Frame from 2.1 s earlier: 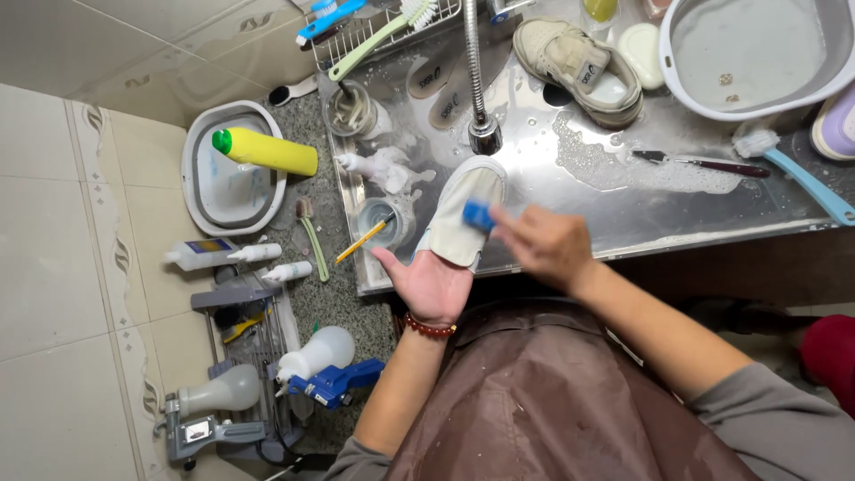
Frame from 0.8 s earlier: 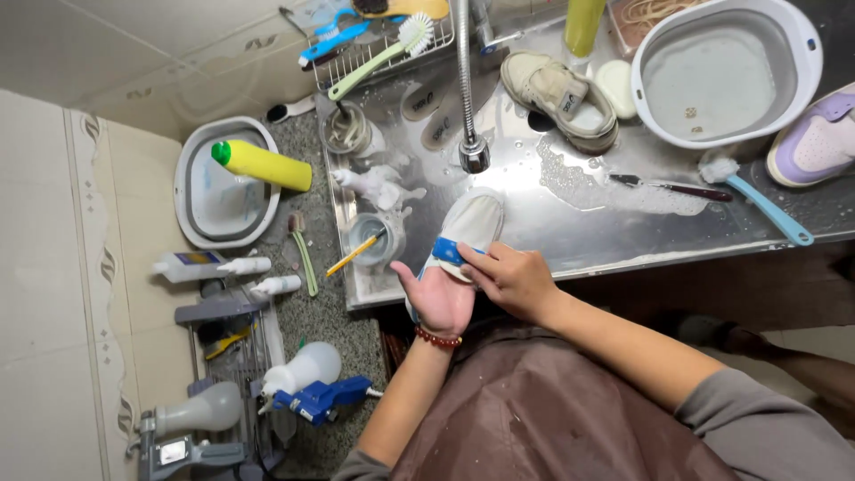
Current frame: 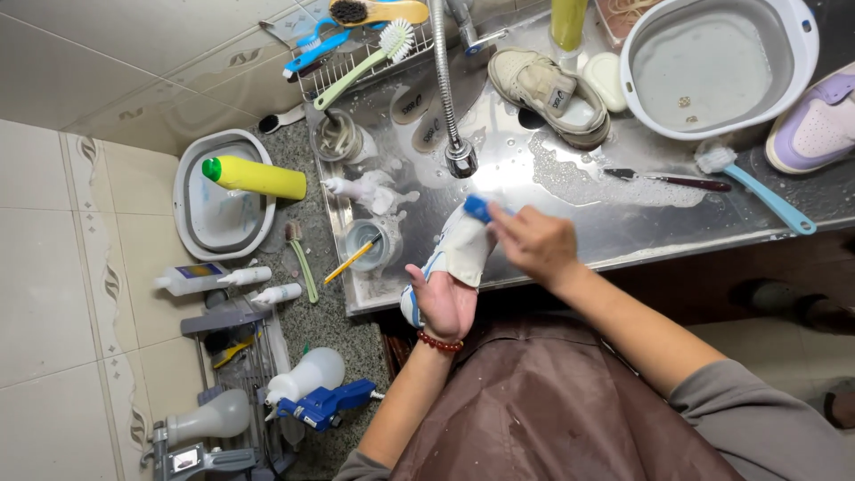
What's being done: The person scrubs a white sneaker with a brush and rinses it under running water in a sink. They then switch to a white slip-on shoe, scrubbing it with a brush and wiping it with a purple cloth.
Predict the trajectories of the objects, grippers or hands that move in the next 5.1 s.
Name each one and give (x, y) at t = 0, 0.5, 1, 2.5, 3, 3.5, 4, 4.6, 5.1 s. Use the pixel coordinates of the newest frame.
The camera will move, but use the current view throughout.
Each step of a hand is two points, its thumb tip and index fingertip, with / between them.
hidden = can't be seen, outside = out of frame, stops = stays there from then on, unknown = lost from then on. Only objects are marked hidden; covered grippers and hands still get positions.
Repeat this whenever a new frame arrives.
white slip-on shoe with blue checkered trim: (456, 251) (462, 241) (457, 228) (463, 235) (462, 231) (426, 292) (439, 378) outside outside
blue brush with red handle: (485, 212) (462, 262) (487, 206) (490, 214) (739, 132) (636, 176) hidden hidden hidden
left hand: (403, 269)/(467, 225) (398, 256)/(469, 228) (378, 248)/(458, 208) (389, 254)/(464, 213) (380, 258)/(457, 213) (368, 334)/(416, 272) (403, 420)/(434, 357) outside outside
right hand: (501, 217)/(501, 196) (476, 261)/(469, 238) (485, 249)/(477, 225) (489, 253)/(481, 230) (721, 160)/(744, 119) (627, 200)/(630, 189) (522, 237)/(516, 225) outside outside

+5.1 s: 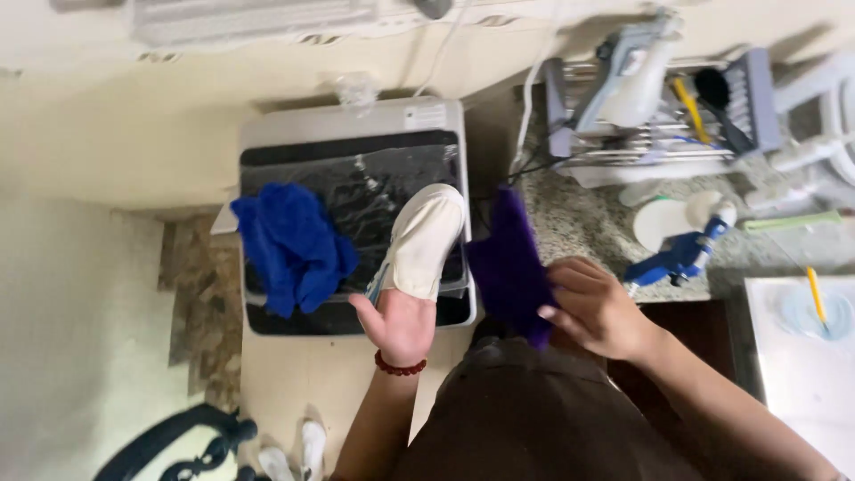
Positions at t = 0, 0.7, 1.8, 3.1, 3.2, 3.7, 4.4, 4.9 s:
white slip-on shoe with blue checkered trim: (418, 251) (620, 266) outside outside outside outside outside outside
purple cloth: (512, 267) outside (852, 413) outside outside outside (826, 349) (850, 417)
left hand: (350, 296)/(413, 237) (544, 292)/(604, 242) outside outside outside outside outside outside
right hand: (541, 314)/(569, 310) outside outside outside outside outside outside outside

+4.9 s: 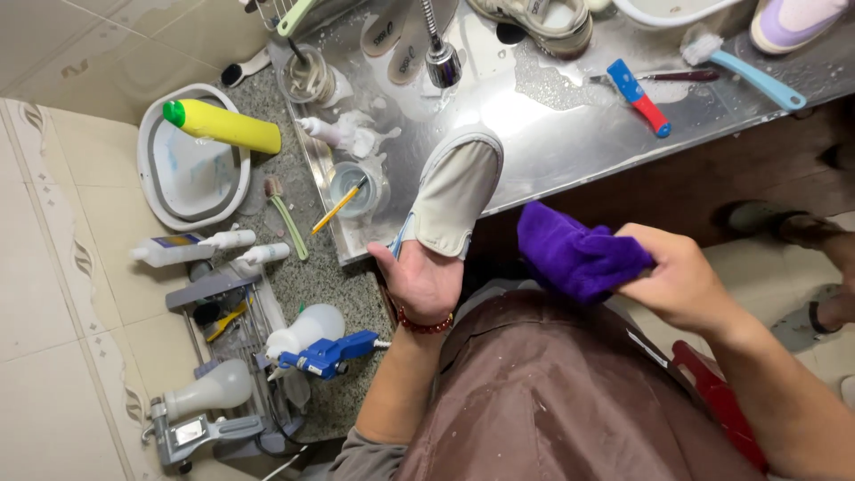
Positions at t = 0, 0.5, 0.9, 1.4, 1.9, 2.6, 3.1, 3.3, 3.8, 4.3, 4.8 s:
white slip-on shoe with blue checkered trim: (446, 203) (475, 225) (484, 230) (471, 241) (439, 209) (422, 147) (420, 150) (419, 154) (421, 164) (435, 163) (436, 165)
purple cloth: (577, 257) (615, 244) (566, 212) (550, 210) (526, 186) (517, 213) (510, 224) (510, 223) (481, 162) (496, 171) (500, 179)
left hand: (365, 246)/(440, 178) (441, 272)/(492, 195) (505, 296)/(520, 214) (535, 323)/(514, 223) (501, 286)/(486, 192) (352, 151)/(425, 137) (361, 158)/(425, 143) (368, 166)/(428, 148) (397, 187)/(441, 163) (372, 170)/(442, 159) (362, 172)/(442, 156)
right hand: (607, 283)/(592, 257) (596, 232)/(610, 203) (547, 220)/(544, 193) (545, 251)/(528, 232) (534, 200)/(517, 186) (523, 213)/(516, 199) (519, 224)/(512, 211) (517, 223)/(510, 211) (469, 181)/(464, 157) (464, 190)/(463, 172) (463, 211)/(460, 189)

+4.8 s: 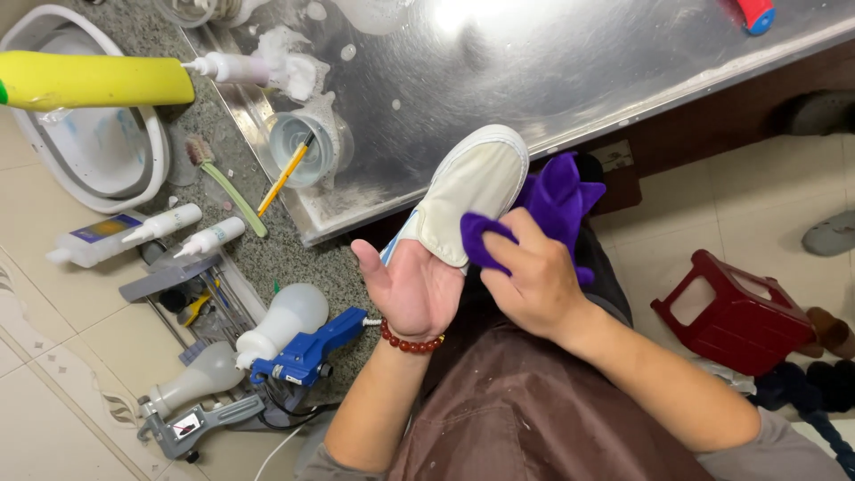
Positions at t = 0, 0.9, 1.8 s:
white slip-on shoe with blue checkered trim: (454, 207) (459, 273) outside
purple cloth: (545, 214) (550, 300) outside
left hand: (347, 241)/(458, 178) (361, 301)/(466, 225) outside
right hand: (492, 256)/(487, 229) (504, 349)/(476, 316) outside/(331, 478)

